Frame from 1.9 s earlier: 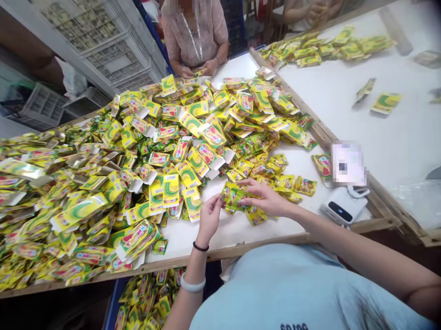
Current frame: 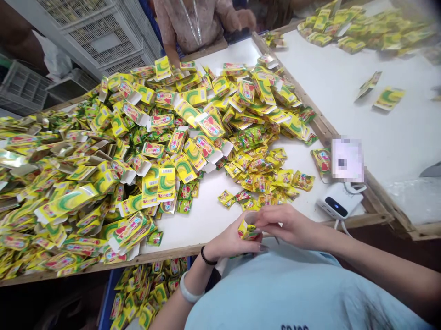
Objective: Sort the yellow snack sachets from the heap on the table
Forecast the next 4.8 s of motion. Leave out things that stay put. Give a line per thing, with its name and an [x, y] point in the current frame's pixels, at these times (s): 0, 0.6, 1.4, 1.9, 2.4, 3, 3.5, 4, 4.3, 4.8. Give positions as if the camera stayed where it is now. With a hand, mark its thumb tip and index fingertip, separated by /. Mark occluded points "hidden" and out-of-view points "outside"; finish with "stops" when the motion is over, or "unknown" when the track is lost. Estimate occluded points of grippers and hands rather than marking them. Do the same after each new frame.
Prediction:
yellow snack box: [248, 229] [378, 98] stops
yellow snack box: hidden hidden hidden hidden [200, 177] [253, 217] [256, 224] [257, 219] [263, 204] [351, 72]
bunch of yellow and green sachets: [227, 199] [226, 198] [227, 196] [247, 190] [265, 183] [260, 208] hidden hidden hidden hidden
left hand: [266, 251]/[264, 226] [228, 200]/[223, 195] [224, 195]/[227, 192] [200, 175]/[188, 166] [203, 184]/[199, 179] [263, 228]/[257, 217] [265, 246]/[261, 230] [267, 235]/[262, 223] [259, 222]/[250, 192] [204, 204]/[196, 192]
right hand: [261, 228]/[258, 236] [271, 184]/[267, 174] [233, 199]/[236, 189] [247, 198]/[245, 198] [265, 191]/[259, 186] [265, 214]/[251, 211] [270, 218]/[264, 224] [264, 215]/[262, 224] [284, 199]/[278, 202] [268, 174]/[269, 173]

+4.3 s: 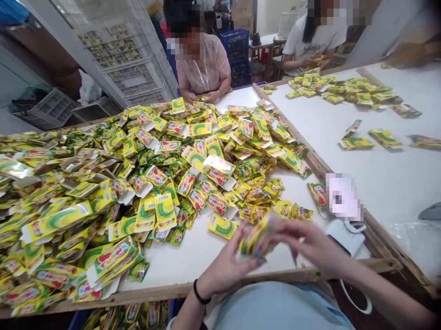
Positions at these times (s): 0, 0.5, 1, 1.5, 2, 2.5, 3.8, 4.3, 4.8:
yellow snack box: [258, 238] [333, 121] stops
yellow snack box: hidden hidden hidden hidden hidden [220, 212] [260, 255] [256, 252] [350, 144]
bunch of yellow and green sachets: hidden hidden [188, 225] [234, 209] [241, 219] [276, 218] [266, 247] hidden hidden
left hand: [255, 259]/[247, 223] [198, 233]/[192, 218] [186, 226]/[185, 220] [226, 209]/[226, 198] [243, 232]/[235, 202] [218, 226]/[229, 207] [274, 281]/[271, 241] [269, 268]/[271, 237] [250, 214]/[250, 202]
right hand: [280, 234]/[274, 237] [265, 203]/[266, 203] [279, 191]/[275, 193] [255, 204]/[260, 207] [249, 226]/[250, 207] [274, 229]/[273, 226] [278, 253]/[273, 259] [272, 247]/[267, 257] [343, 162]/[350, 152]

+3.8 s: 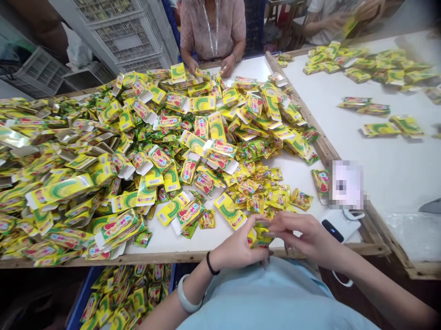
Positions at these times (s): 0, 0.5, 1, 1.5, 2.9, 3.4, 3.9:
yellow snack box: [258, 235] [255, 232] [375, 129] [431, 109] stops
yellow snack box: [230, 211] [230, 211] [230, 211] [230, 211] [245, 220] [255, 222] [247, 228]
bunch of yellow and green sachets: hidden hidden hidden [261, 149] [264, 202] [267, 195] [261, 202]
left hand: [269, 258]/[269, 223] [265, 247]/[269, 219] [251, 197]/[252, 185] [250, 202]/[249, 188] [228, 219]/[245, 201] [253, 231]/[255, 207] [262, 237]/[256, 231]
right hand: [277, 235]/[270, 239] [271, 229]/[265, 237] [363, 149]/[372, 138] [259, 151]/[267, 145] [266, 208]/[264, 202] [269, 197]/[268, 194] [267, 207]/[265, 198]

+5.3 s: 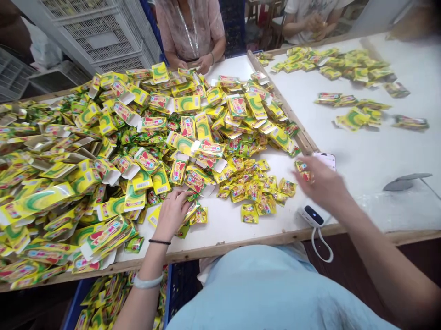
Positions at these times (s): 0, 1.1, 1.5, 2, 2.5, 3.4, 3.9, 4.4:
bunch of yellow and green sachets: hidden [229, 200] [236, 206] [238, 205] [258, 225] [281, 223] stops
left hand: [189, 203]/[191, 195] [236, 207]/[227, 204] [232, 205]/[238, 204] [236, 208]/[237, 202] [262, 223]/[260, 213] [288, 215]/[283, 207] [283, 213]/[280, 206] [283, 214]/[278, 207]
right hand: [295, 172]/[298, 157] [242, 198]/[242, 193] [242, 201]/[239, 198] [239, 209]/[232, 201] [321, 199]/[335, 184] [316, 200]/[329, 184] stops

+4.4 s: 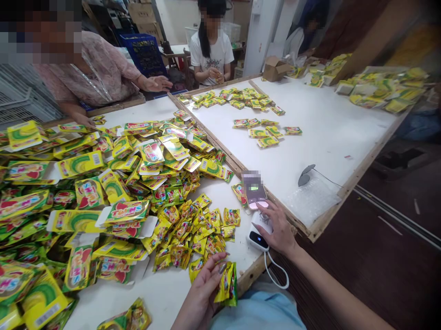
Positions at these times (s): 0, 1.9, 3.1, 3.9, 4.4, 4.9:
yellow snack box: hidden [116, 325] outside [193, 303] [190, 307] hidden
bunch of yellow and green sachets: [226, 282] outside outside [175, 317] hidden hidden
left hand: [225, 268]/[225, 253] [135, 320]/[136, 297] outside outside/[192, 323] outside/[178, 277] outside
right hand: [257, 224]/[259, 206] [193, 274]/[195, 260] [190, 329]/outside [178, 319]/outside outside unknown

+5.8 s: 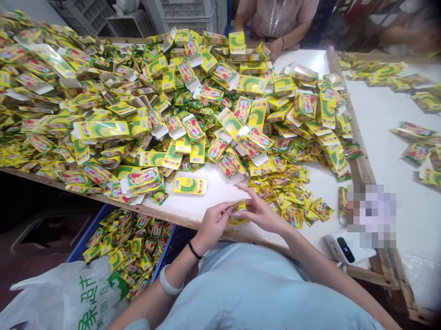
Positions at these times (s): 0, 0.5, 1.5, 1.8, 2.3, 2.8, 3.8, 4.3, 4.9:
yellow snack box: [189, 186] [199, 187] [269, 230] [292, 221] [293, 225] [403, 159] hidden hidden hidden
green snack sachet: [236, 210] [276, 205] hidden hidden hidden hidden hidden hidden hidden
yellow snack sachet: [239, 214] [273, 210] hidden hidden hidden hidden hidden hidden hidden
left hand: [233, 209]/[239, 204] [211, 192]/[206, 182] [280, 260]/[285, 218] [305, 251]/[306, 208] [304, 259]/[300, 207] [257, 206]/[261, 197] [259, 192]/[260, 186] [260, 199]/[255, 185] [262, 200]/[264, 197]
right hand: [237, 212]/[236, 197] [274, 206]/[273, 200] [284, 243]/[275, 246] [311, 230]/[300, 226] [309, 235]/[295, 234] [357, 188]/[366, 176] [278, 200]/[276, 193] [282, 201]/[281, 197] [274, 203]/[277, 192]

